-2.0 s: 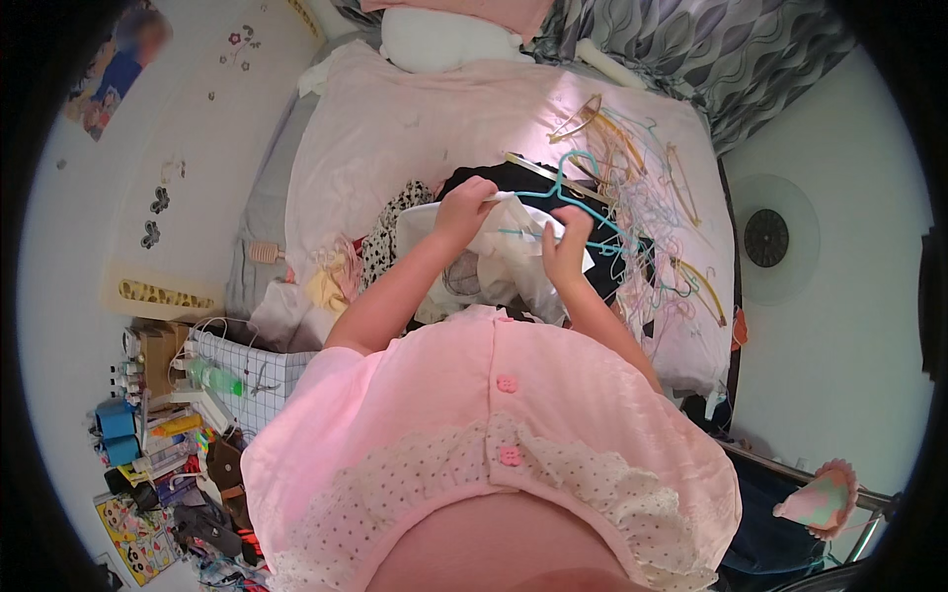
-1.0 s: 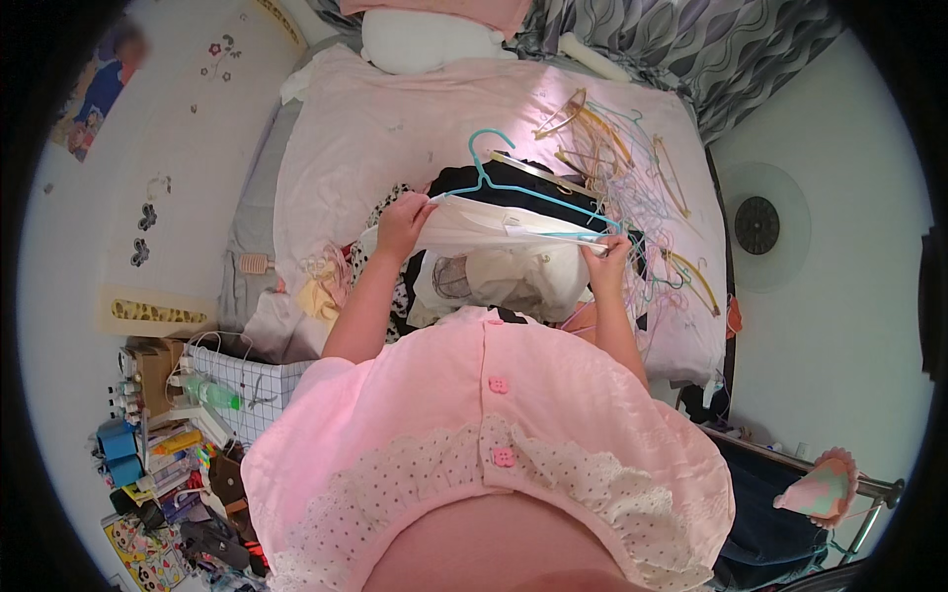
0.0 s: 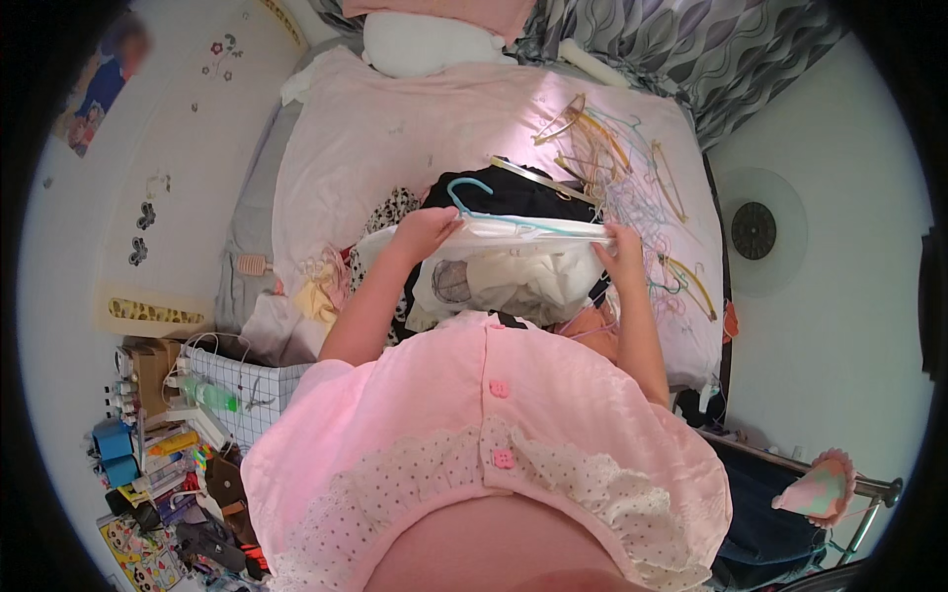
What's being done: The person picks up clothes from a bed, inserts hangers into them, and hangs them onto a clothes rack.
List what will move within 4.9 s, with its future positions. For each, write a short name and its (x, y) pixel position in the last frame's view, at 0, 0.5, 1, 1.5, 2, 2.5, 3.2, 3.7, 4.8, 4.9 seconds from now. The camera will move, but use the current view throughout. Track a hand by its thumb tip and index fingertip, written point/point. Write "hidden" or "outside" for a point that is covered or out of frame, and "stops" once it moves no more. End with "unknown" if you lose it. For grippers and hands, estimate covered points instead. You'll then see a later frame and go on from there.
cream T-shirt with orange cartoon print: (521, 266) (515, 254) (520, 261) (521, 260) (522, 261) (521, 260) (513, 256) (501, 237) (500, 226) (494, 222)
turquoise plastic hanger: (471, 216) (480, 201) (480, 206) (513, 185) (518, 203) (559, 181) (551, 179) (510, 137) (464, 139) (454, 136)
left hand: (460, 222)/(445, 222) (470, 212)/(460, 215) (465, 210)/(452, 212) (444, 201)/(435, 203) (445, 188)/(441, 199) (437, 182)/(434, 182) (426, 178)/(422, 178) (399, 170)/(396, 166) (384, 204)/(381, 205) (378, 206)/(374, 207)
right hand: (595, 246)/(607, 226) (545, 259)/(532, 240) (576, 231)/(579, 217) (604, 221)/(605, 218) (594, 237)/(596, 236) (626, 224)/(625, 220) (617, 217)/(619, 214) (589, 241)/(605, 226) (560, 269)/(568, 258) (545, 276)/(562, 262)

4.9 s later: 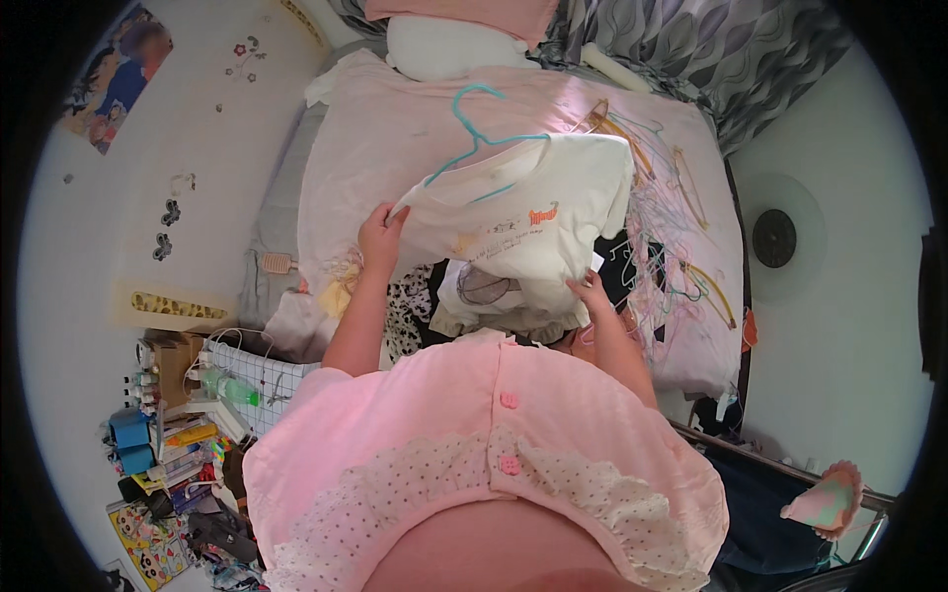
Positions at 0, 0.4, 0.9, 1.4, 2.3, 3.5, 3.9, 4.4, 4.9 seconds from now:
cream T-shirt with orange cartoon print: (518, 226) (487, 221) (503, 220) (496, 253) (524, 259) (550, 236) (534, 245) (512, 287) (505, 296)
turquoise plastic hanger: (480, 142) (432, 143) (414, 146) (476, 175) (622, 198) (691, 205) (673, 204) (541, 232) (514, 241)
left hand: (404, 210)/(401, 211) (372, 218)/(370, 217) (359, 219)/(358, 220) (382, 226)/(374, 226) (471, 259)/(472, 235) (455, 267)/(455, 249) (423, 245)/(419, 243) (447, 236)/(439, 215) (440, 256)/(436, 251)
right hand: (568, 280)/(585, 267) (578, 285)/(579, 281) (663, 263)/(655, 257) (587, 270)/(599, 260) (641, 233)/(638, 236) (687, 255)/(681, 259) (679, 251)/(674, 254) (594, 256)/(604, 259) (584, 263)/(585, 258)

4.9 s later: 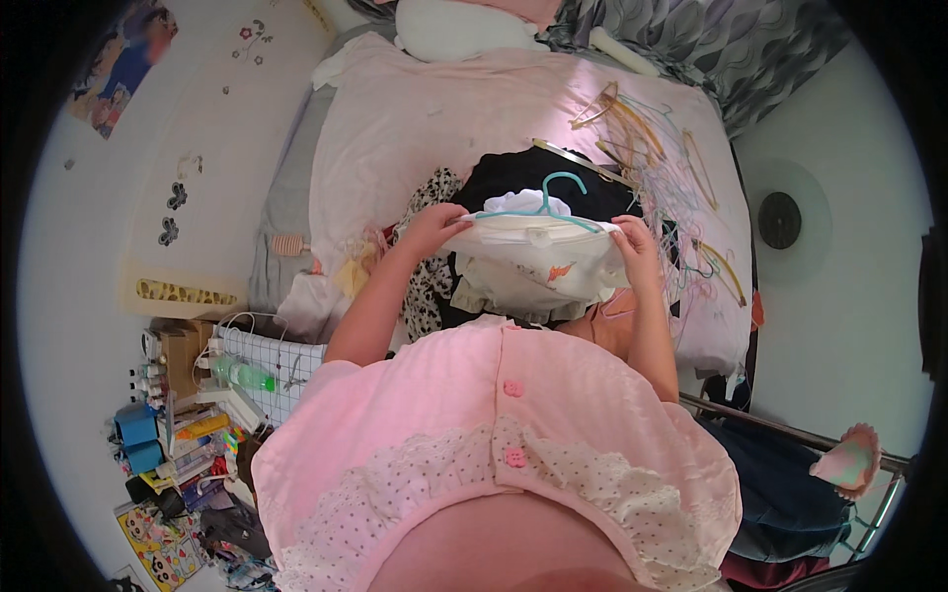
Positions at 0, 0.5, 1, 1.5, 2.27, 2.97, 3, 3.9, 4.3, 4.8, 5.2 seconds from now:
cream T-shirt with orange cartoon print: (536, 266) (532, 262) (528, 256) (523, 255) (520, 256) (531, 251) (531, 250) (601, 323) (624, 378) (642, 431) (613, 466)
turquoise plastic hanger: (545, 212) (525, 194) (506, 186) (513, 186) (528, 201) (577, 194) (578, 194) (694, 294) (713, 353) (712, 459) (675, 491)
left hand: (470, 226)/(465, 223) (456, 214)/(448, 210) (441, 209)/(434, 207) (440, 201)/(434, 197) (458, 203)/(459, 193) (474, 190)/(465, 180) (473, 190)/(465, 180) (550, 201)/(543, 166) (616, 263)/(617, 256) (683, 318)/(688, 309) (674, 388)/(688, 383)
right hand: (613, 233)/(614, 229) (623, 243)/(639, 219) (648, 242)/(648, 234) (635, 249)/(642, 238) (600, 234)/(605, 240) (633, 239)/(635, 250) (635, 240)/(637, 252) (711, 369)/(708, 377) (716, 431)/(716, 440) (684, 520)/(678, 528) (632, 545)/(624, 553)

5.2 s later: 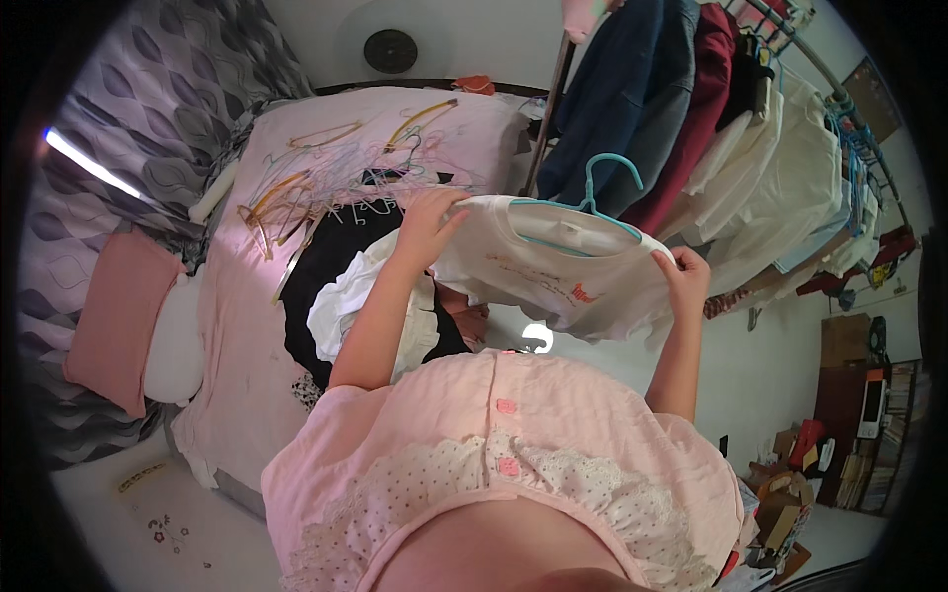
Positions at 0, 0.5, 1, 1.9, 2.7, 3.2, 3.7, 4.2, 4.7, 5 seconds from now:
cream T-shirt with orange cartoon print: (548, 278) (627, 300) (672, 303) (675, 297) (716, 315) (761, 250) (785, 160) (779, 113) (778, 108) (774, 131)
turquoise plastic hanger: (588, 207) (677, 220) (743, 256) (703, 230) (749, 239) (786, 183) (800, 109) (780, 56) stops
left hand: (468, 214)/(467, 197) (571, 223)/(565, 202) (583, 216)/(576, 207) (658, 266)/(657, 261) (730, 292)/(729, 281) (761, 240)/(768, 226) (797, 186)/(796, 162) (781, 159)/(784, 126) (774, 167)/(787, 136) (757, 180)/(770, 156)
right hand: (652, 252)/(663, 260) (726, 273)/(730, 285) (763, 301)/(763, 309) (716, 286)/(713, 284) (722, 323)/(724, 300) (762, 267)/(763, 245) (788, 183)/(787, 163) (774, 126)/(769, 109) (768, 127)/(758, 111) (751, 169)/(749, 145)

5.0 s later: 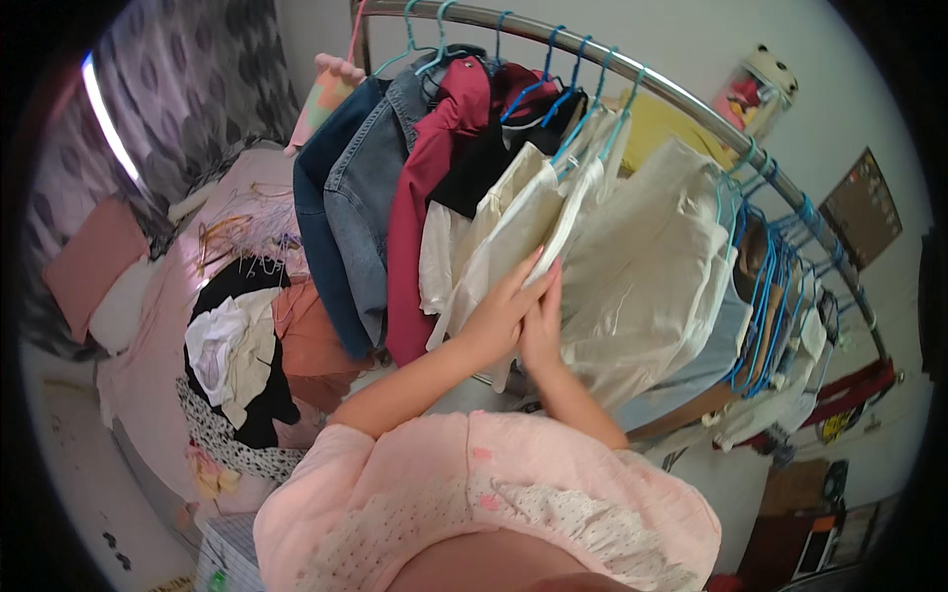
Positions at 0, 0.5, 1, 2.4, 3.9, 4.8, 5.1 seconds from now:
cream T-shirt with orange cartoon print: (560, 229) (499, 294) (515, 301) hidden hidden hidden hidden
white T-shirt with grey print: (212, 352) (212, 352) (212, 352) (213, 349) (182, 338) (183, 337) (188, 332)
left hand: (528, 306)/(551, 270) (440, 371)/(448, 342) (302, 418)/(277, 385) (230, 380)/(215, 369) (192, 333)/(177, 310) (180, 339)/(177, 336) (180, 350)/(176, 354)
right hand: (526, 290)/(548, 257) (439, 366)/(464, 332) (310, 408)/(309, 365) (257, 341)/(247, 314) (191, 307)/(183, 312) (181, 302)/(175, 297) (187, 281)/(185, 273)

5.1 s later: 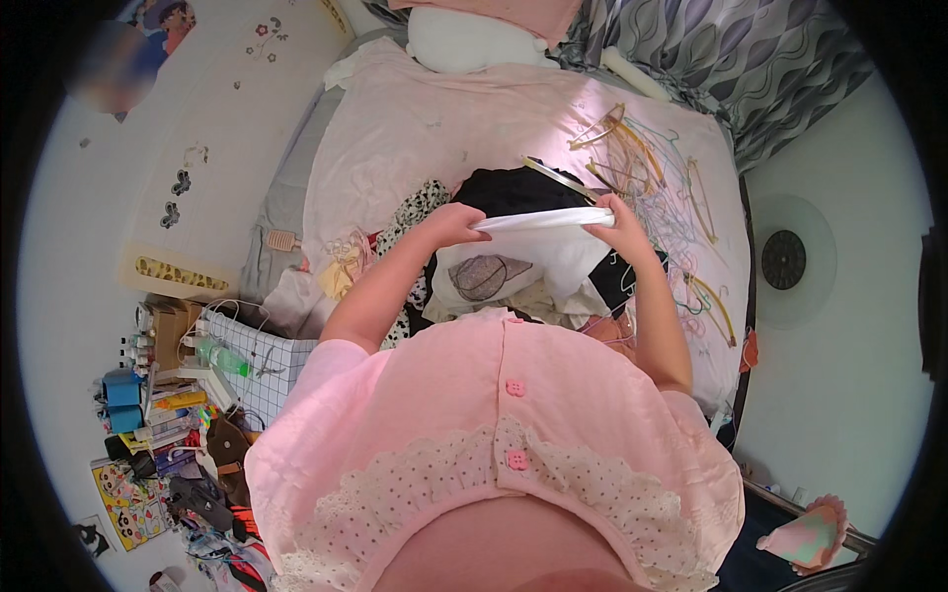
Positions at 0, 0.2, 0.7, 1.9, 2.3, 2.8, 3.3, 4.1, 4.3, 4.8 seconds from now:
white T-shirt with grey print: (518, 262) (524, 259) (533, 261) (546, 246) (548, 274) (557, 245) (554, 266) (526, 278) stops
left hand: (485, 243)/(475, 232) (475, 246)/(467, 233) (452, 208)/(448, 205) (516, 241)/(520, 235) (529, 242)/(539, 236) (536, 230)/(527, 206) (492, 224)/(494, 210) (478, 236)/(464, 227) (479, 229)/(465, 221) (481, 239)/(479, 228)
right hand: (589, 226)/(596, 213) (615, 224)/(623, 217) (653, 244)/(659, 229) (589, 208)/(585, 199) (536, 251)/(548, 204) (558, 197)/(556, 196) (600, 241)/(589, 220) (584, 275)/(591, 266) (575, 277)/(575, 271) (570, 284)/(566, 256)

